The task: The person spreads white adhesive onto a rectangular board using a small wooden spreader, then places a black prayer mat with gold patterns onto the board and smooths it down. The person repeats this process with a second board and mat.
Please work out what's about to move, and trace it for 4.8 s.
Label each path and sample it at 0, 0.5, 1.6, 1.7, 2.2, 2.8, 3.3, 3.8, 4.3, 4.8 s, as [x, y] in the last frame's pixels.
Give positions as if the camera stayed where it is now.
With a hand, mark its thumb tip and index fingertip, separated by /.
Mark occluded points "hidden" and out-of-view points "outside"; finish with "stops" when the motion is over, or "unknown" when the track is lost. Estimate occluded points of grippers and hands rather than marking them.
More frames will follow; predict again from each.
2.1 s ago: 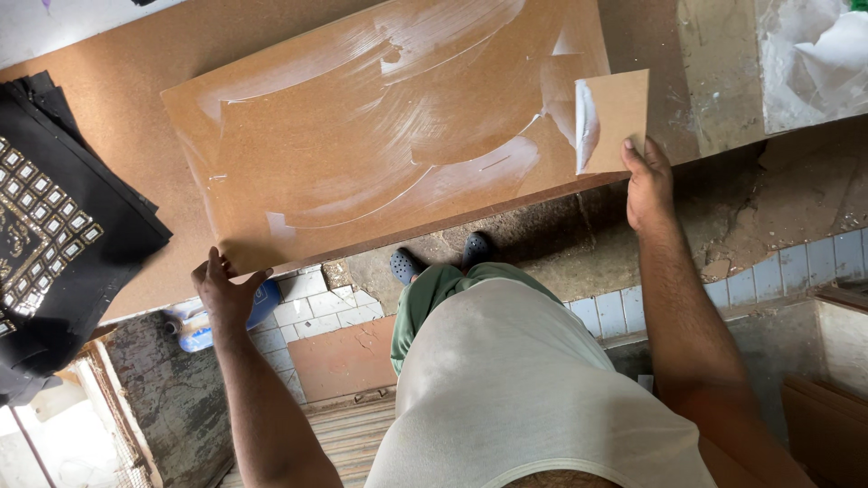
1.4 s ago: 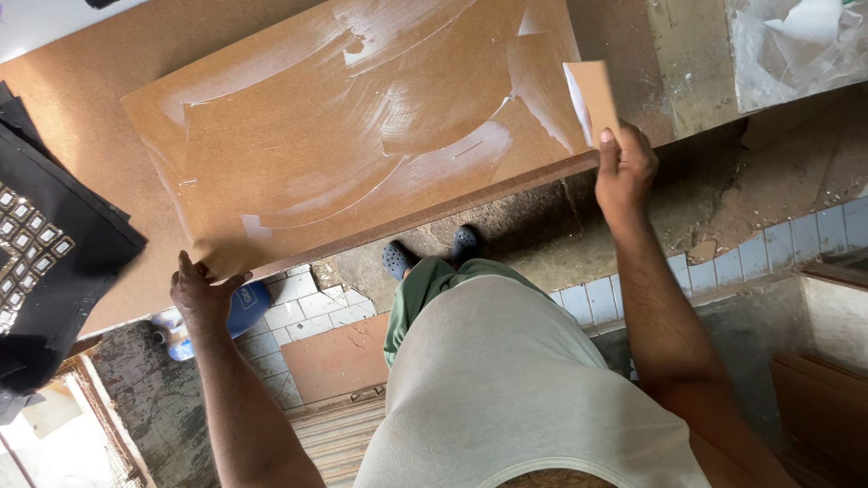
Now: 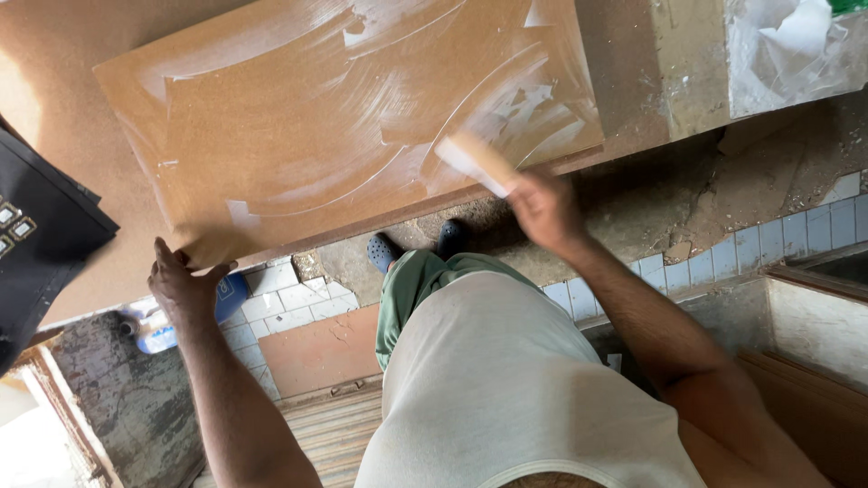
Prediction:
small wooden spreader: [477, 163] [693, 117] hidden hidden hidden hidden hidden hidden hidden [437, 174]
black prayer mat with gold patterns: [30, 230] [30, 230] [30, 230] [30, 230] outside outside outside outside outside outside
rectangular brown board: [353, 111] [354, 107] [405, 95] stops
left hand: [234, 268]/[157, 242] [230, 265]/[169, 237] [123, 240]/[89, 231] [110, 241]/[75, 228] [100, 245]/[80, 229] [51, 245]/[48, 247] [22, 250]/[2, 249] [28, 246]/[23, 247] [96, 257]/[77, 240] [36, 246]/[33, 244]
right hand: [520, 186]/[521, 176] [652, 133]/[666, 131] [502, 235]/[520, 234] [480, 262]/[504, 261] [453, 312]/[475, 316] [442, 305]/[459, 303] [446, 309]/[462, 310] [445, 306]/[459, 308] [453, 246]/[457, 237] [271, 210]/[278, 195]

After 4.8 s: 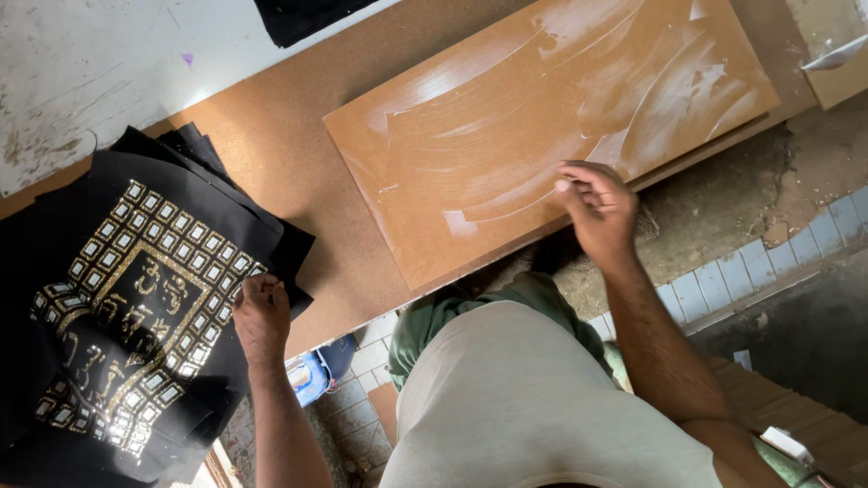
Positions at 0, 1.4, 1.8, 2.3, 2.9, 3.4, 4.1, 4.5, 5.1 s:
black prayer mat with gold patterns: [125, 319] [139, 331] [142, 325] [185, 337] [306, 304] [606, 193] outside [812, 151] [735, 168]
left hand: [276, 284]/[273, 282] [335, 285]/[297, 286] [275, 296]/[284, 295] [436, 330]/[435, 326] [329, 256]/[270, 193] [347, 216]/[331, 190] [499, 168]/[461, 97] [470, 210]/[464, 203] [383, 317]/[384, 312]
right hand: [562, 184]/[565, 169] [325, 260]/[323, 268] [337, 249]/[338, 249] [342, 170]/[343, 144] [478, 223]/[476, 206] [854, 147]/[831, 140] outside outside outside

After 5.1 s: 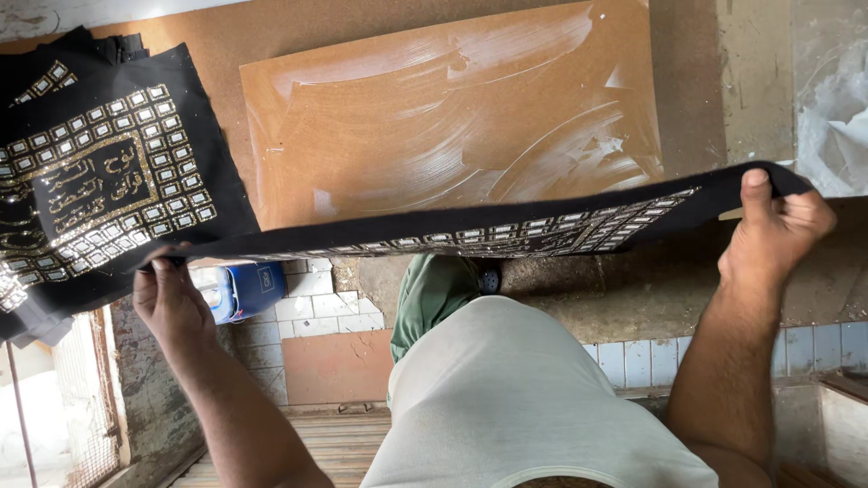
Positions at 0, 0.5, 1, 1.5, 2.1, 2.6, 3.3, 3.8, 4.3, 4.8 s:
black prayer mat with gold patterns: [475, 233] [430, 171] [430, 144] [431, 140] [436, 115] [438, 106] [443, 129] [448, 117] [439, 123] [453, 125]
left hand: [160, 258]/[164, 254] [151, 111]/[155, 118] [230, 60]/[227, 65] [235, 58]/[230, 63] [194, 31]/[190, 48] [187, 20]/[183, 37] [212, 49]/[215, 68] [214, 31]/[227, 49] [212, 70]/[219, 81] [214, 65]/[229, 70]
right hand: [752, 174]/[758, 174] [730, 12]/[732, 20] outside/[652, 6] outside/[659, 7] outside outside outside outside [683, 20]/[675, 29] [642, 27]/[643, 37]

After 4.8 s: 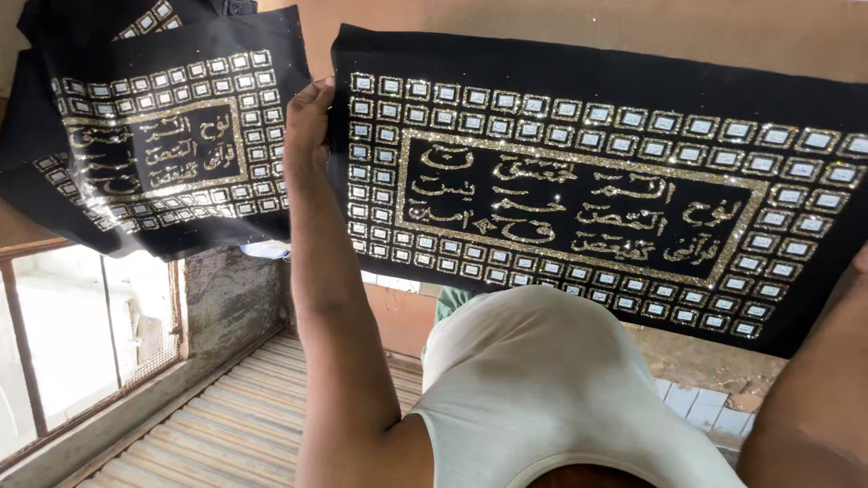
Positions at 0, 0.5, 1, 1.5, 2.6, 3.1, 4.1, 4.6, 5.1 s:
black prayer mat with gold patterns: [570, 213] [557, 205] [560, 205] [562, 204] [546, 204] [547, 203] [562, 205] [597, 238] [581, 239]
left hand: [329, 74]/[342, 77] [340, 76]/[338, 78] [338, 64]/[338, 67] [336, 65]/[337, 71] [340, 137]/[336, 152] [343, 135]/[339, 149] [337, 234]/[324, 239] [351, 257]/[359, 250] [343, 257]/[351, 254]
right hand: [850, 170]/[843, 172] outside outside outside [804, 319]/[802, 324] [810, 315]/[799, 320] [803, 343]/[795, 343] [816, 364]/[805, 356] [825, 383]/[831, 365]

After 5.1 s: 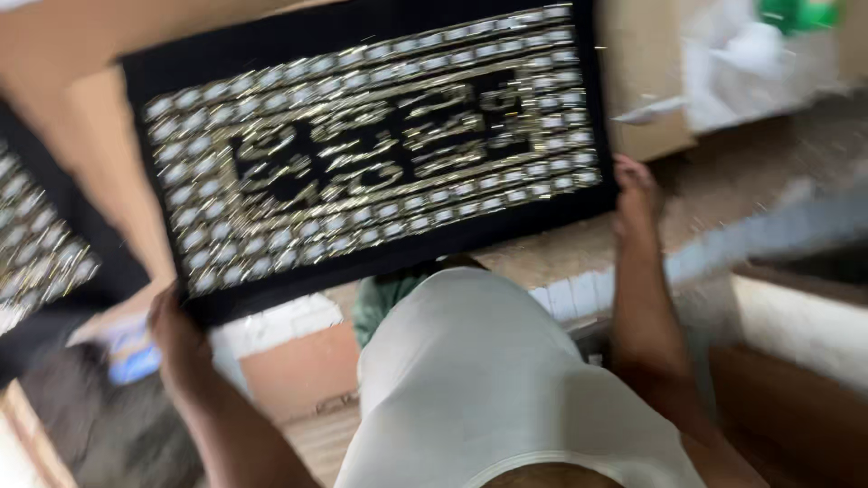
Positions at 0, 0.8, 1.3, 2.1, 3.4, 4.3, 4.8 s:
black prayer mat with gold patterns: [380, 146] [370, 150] [405, 145] [385, 147] [375, 149] [377, 153] [383, 150]
left hand: [176, 287]/[185, 280] [236, 304]/[191, 290] [229, 297]/[187, 283] [205, 301]/[203, 309] [198, 304]/[199, 308] [184, 299]/[179, 301] [194, 145]/[144, 131]
right hand: [620, 163]/[616, 148] [590, 198]/[604, 169] [600, 210]/[604, 186] [603, 170]/[611, 170] [614, 164]/[616, 172] [617, 165]/[619, 165] outside/[595, 26]

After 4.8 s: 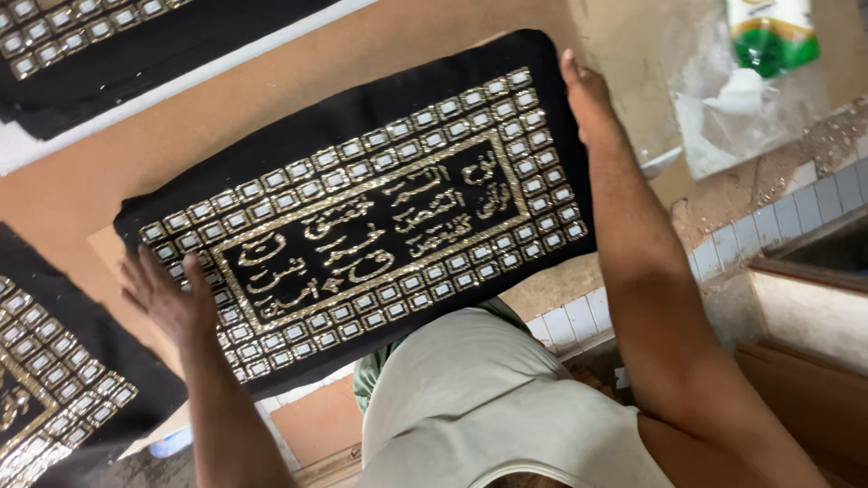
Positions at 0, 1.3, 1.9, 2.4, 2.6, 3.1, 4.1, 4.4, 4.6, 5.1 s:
black prayer mat with gold patterns: [373, 230] [372, 227] [381, 227] [393, 226] [395, 225] [378, 232] [381, 224] [378, 229] [383, 228] [386, 225]
left hand: [191, 256]/[142, 249] [198, 230]/[140, 223] [203, 231]/[139, 224] [260, 210]/[193, 191] [243, 221]/[167, 206] [221, 224]/[150, 213] [365, 171]/[308, 137] [365, 166]/[308, 141] [361, 165]/[306, 137] [336, 205]/[271, 169]
right hand: [564, 46]/[562, 77] [584, 75]/[574, 90] [574, 106]/[585, 121] [487, 110]/[508, 56] [486, 96]/[510, 43] [482, 97]/[509, 53] [378, 140]/[396, 96] [376, 137]/[397, 95] [379, 138]/[396, 96] [383, 137]/[392, 90]

